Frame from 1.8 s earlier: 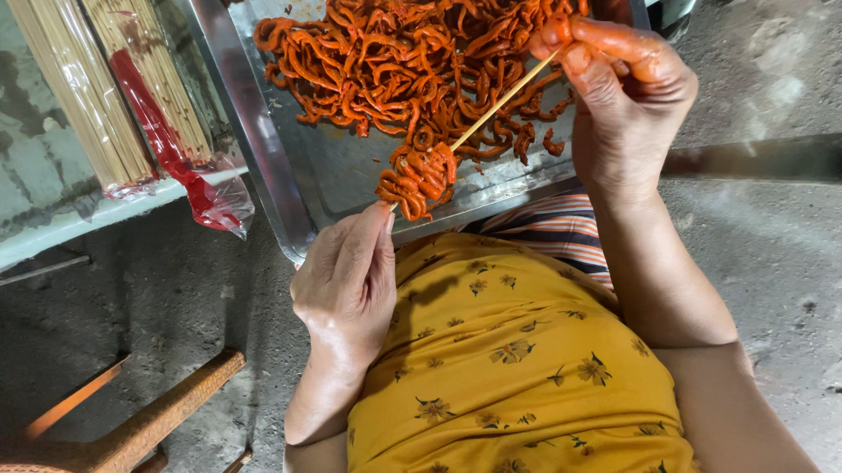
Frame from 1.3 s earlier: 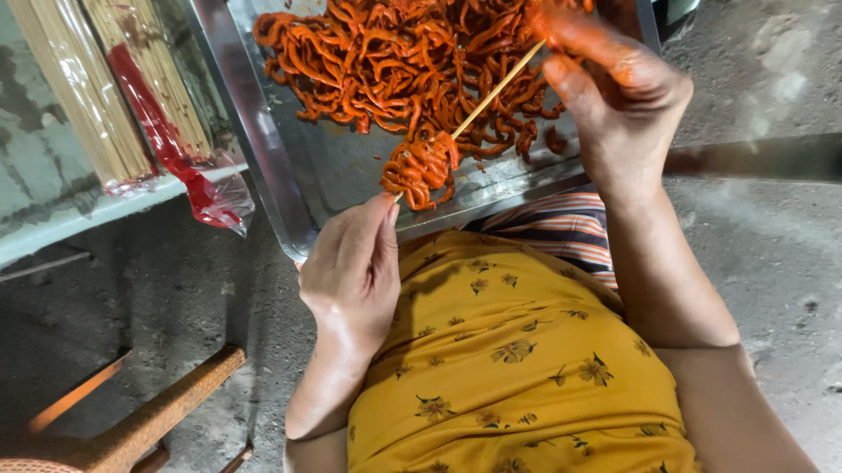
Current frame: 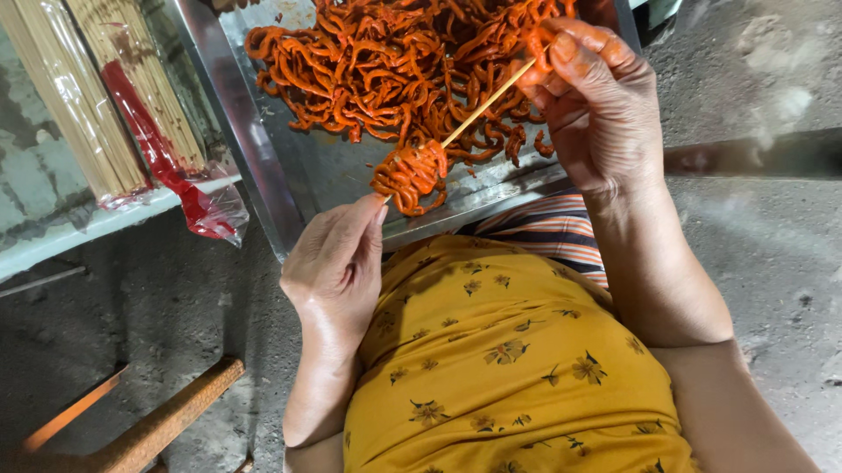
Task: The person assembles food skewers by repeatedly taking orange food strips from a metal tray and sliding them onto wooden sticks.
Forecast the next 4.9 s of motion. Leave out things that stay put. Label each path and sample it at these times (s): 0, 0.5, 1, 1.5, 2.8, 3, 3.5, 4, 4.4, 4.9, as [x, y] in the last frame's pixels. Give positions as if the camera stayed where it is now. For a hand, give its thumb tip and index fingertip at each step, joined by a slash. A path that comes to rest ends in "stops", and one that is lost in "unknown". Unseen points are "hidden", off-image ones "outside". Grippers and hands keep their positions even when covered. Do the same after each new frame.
wooden skewer with orange food strips: [437, 150] [433, 154] [403, 146] [415, 132] [438, 110] [419, 102] [413, 88] [407, 111] [334, 122] [343, 114]
orange food strip: [539, 47] [534, 45] [519, 41] [481, 78] [424, 130] [413, 118] [426, 109] [401, 122] [332, 130] [342, 112]
left hand: [381, 208]/[372, 199] [373, 209]/[371, 199] [346, 204]/[348, 200] [360, 205]/[358, 199] [393, 184]/[387, 177] [372, 179]/[369, 172] [363, 173]/[359, 164] [358, 184]/[357, 177] [297, 199]/[288, 194] [307, 189]/[295, 184]
right hand: [574, 50]/[570, 28] [577, 64]/[577, 35] [563, 49]/[546, 24] [511, 87]/[494, 61] [433, 143]/[422, 112] [416, 131]/[401, 100] [405, 160]/[399, 103] [417, 172]/[424, 73] [515, 93]/[516, 76] [474, 131]/[474, 121]

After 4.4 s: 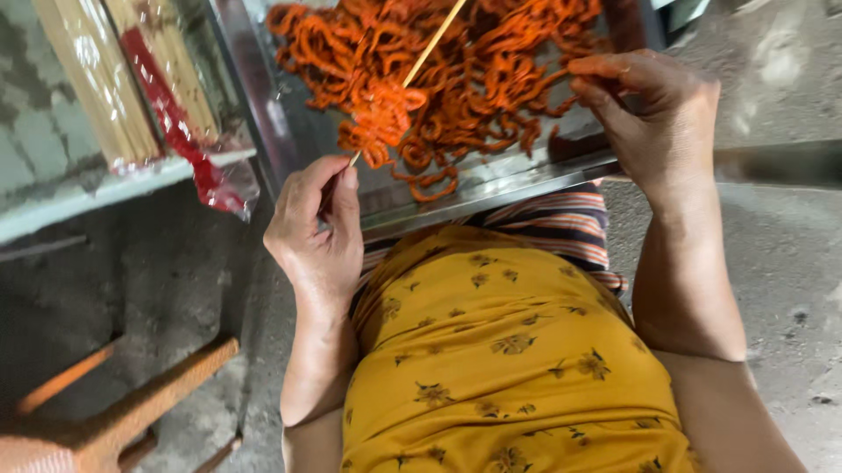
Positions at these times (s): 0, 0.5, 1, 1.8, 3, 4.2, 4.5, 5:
wooden skewer with orange food strips: [399, 92] [411, 84] [412, 77] [401, 79] [428, 87] [462, 139] stops
orange food strip: [395, 100] [411, 81] [413, 73] [401, 76] [422, 92] hidden hidden hidden
orange food strip: hidden hidden hidden [553, 87] [534, 98] [562, 69] [562, 69] [557, 76]
left hand: [349, 167]/[341, 160] [360, 157]/[351, 150] [363, 150]/[351, 143] [354, 152]/[342, 145] [367, 158]/[358, 150] [402, 191]/[395, 180] stops
right hand: [582, 87]/[586, 69] [530, 123]/[534, 112] [524, 92]/[521, 77] [583, 68]/[604, 43] [557, 78]/[540, 53] [592, 64]/[584, 43] [595, 59]/[592, 41] [587, 77]/[583, 54]

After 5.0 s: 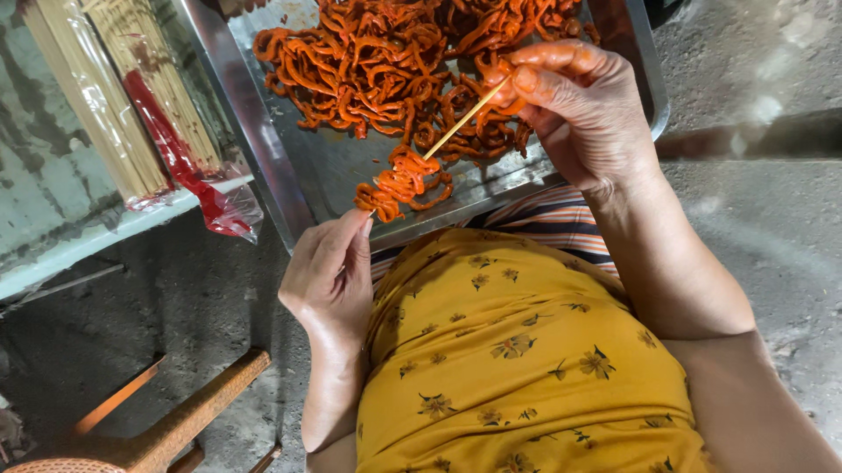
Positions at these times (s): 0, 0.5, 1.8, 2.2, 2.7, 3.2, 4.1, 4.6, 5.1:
orange food strip: [505, 81] [493, 65] [496, 47] [489, 50] [497, 88] [501, 79] [494, 74] [487, 57] [506, 66]
right hand: [534, 79]/[527, 56] [537, 64]/[530, 49] [535, 57]/[536, 35] [508, 77]/[511, 48] [493, 114]/[479, 59] [540, 58]/[534, 41] [518, 89]/[524, 65] [580, 66]/[541, 105] [543, 43]/[543, 30]

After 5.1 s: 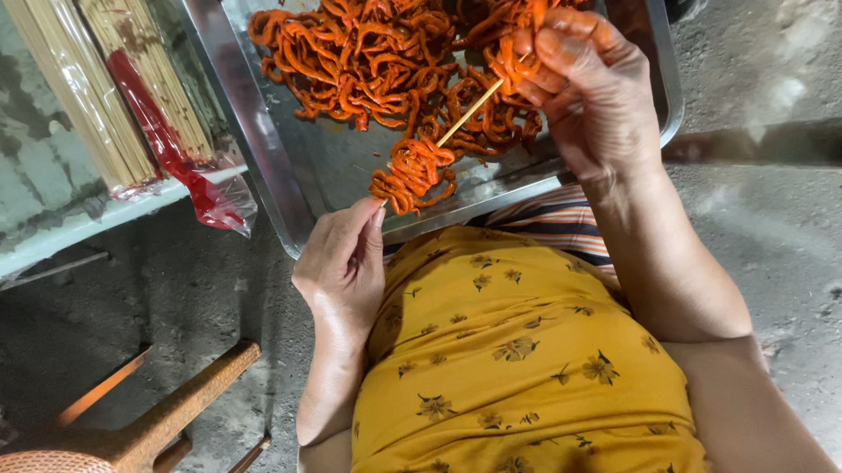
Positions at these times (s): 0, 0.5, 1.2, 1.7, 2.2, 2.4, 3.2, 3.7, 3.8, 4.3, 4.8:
wooden skewer with orange food strips: [434, 148] [427, 145] [432, 150] [432, 150] [434, 143] [444, 131] [397, 92] [357, 87] [358, 85] [332, 86] [318, 91]
orange food strip: [516, 60] [512, 58] [520, 68] [510, 66] [513, 66] [473, 99] [397, 92] [356, 76] [358, 75] [337, 70] [324, 72]
left hand: [381, 209]/[373, 200] [373, 208]/[365, 200] [375, 211]/[364, 201] [377, 211]/[366, 201] [380, 204]/[371, 194] [392, 198]/[382, 185] [358, 186]/[353, 168] [347, 180]/[361, 172] [347, 181]/[361, 173] [330, 175]/[321, 159] [316, 172]/[311, 160]
right hand: [556, 38]/[555, 24] [545, 60]/[552, 34] [560, 56]/[565, 40] [554, 55]/[542, 46] [538, 58]/[509, 40] [495, 88]/[478, 79] [596, 45]/[588, 36] [563, 54]/[565, 42] [565, 54]/[567, 43] [544, 86]/[545, 78] [513, 146]/[518, 132]

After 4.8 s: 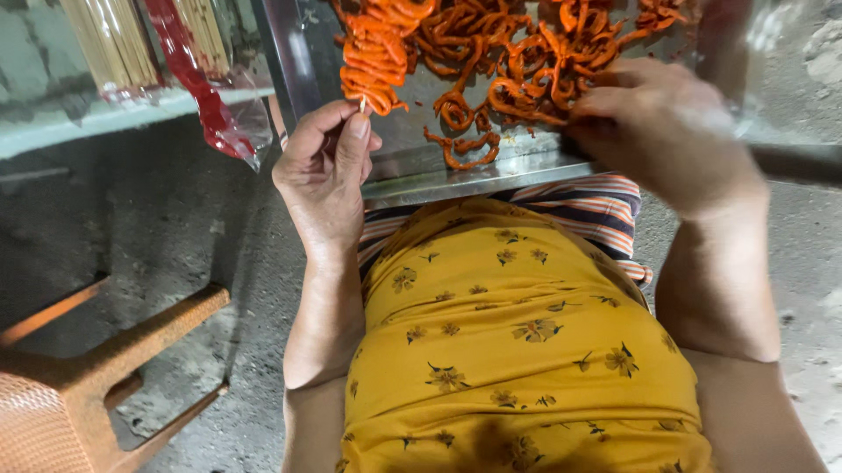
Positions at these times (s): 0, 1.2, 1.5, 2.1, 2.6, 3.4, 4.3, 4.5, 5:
wooden skewer with orange food strips: [384, 29] [403, 26] [452, 57] [506, 105] [507, 113] [512, 122] [515, 119] [519, 122] [513, 128]
orange food strip: [397, 8] [410, 12] [456, 58] [513, 106] [516, 113] [526, 116] [525, 121] [529, 122] [523, 128]
orange food strip: hidden [553, 122] [617, 88] [641, 44] [640, 43] [622, 63] [668, 40] [669, 41] [648, 57]
left hand: [362, 120]/[358, 106] [372, 129]/[366, 111] [391, 145]/[387, 127] [420, 165]/[413, 151] [422, 167]/[415, 155] [429, 186]/[426, 168] [428, 174]/[421, 162] [432, 176]/[425, 164] [422, 177]/[418, 165]
right hand: [568, 135]/[579, 121] [566, 128]/[571, 106] [627, 80]/[648, 55] [667, 30]/[654, 9] [662, 28]/[644, 8] [639, 45]/[640, 16] [709, 35]/[702, 25] [703, 40]/[700, 32] [682, 61]/[680, 45]

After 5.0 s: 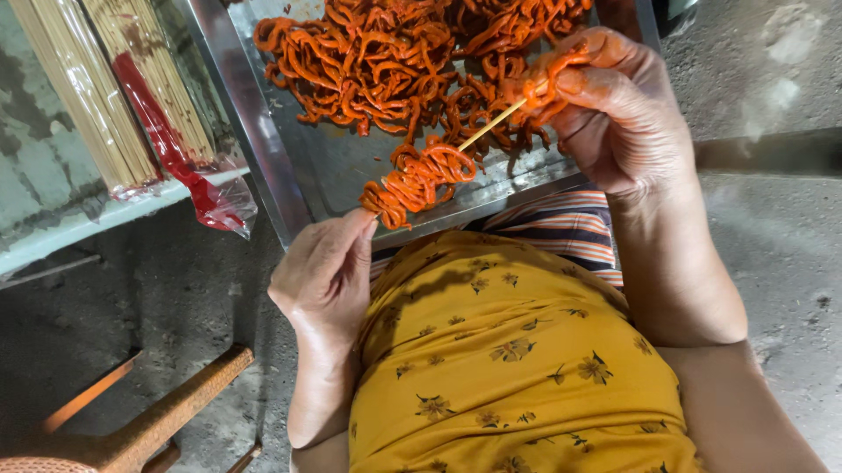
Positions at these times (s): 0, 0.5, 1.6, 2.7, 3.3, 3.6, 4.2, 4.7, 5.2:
wooden skewer with orange food strips: [441, 163] [431, 157] [440, 161] [421, 152] [447, 164] [446, 161] [444, 163] stops
orange food strip: [450, 162] [443, 152] [451, 159] [429, 152] [456, 164] [457, 159] [455, 159] stops
orange food strip: [545, 81] [538, 85] [533, 92] [524, 75] [555, 74] [550, 74] [545, 75] [527, 84] [527, 92]
right hand: [574, 81]/[570, 67] [597, 64]/[572, 44] [554, 91]/[563, 70] [578, 105]/[606, 79] [588, 64]/[589, 49] [582, 69]/[579, 53] [574, 77]/[583, 65] [571, 69]/[560, 58] [573, 86]/[565, 68]

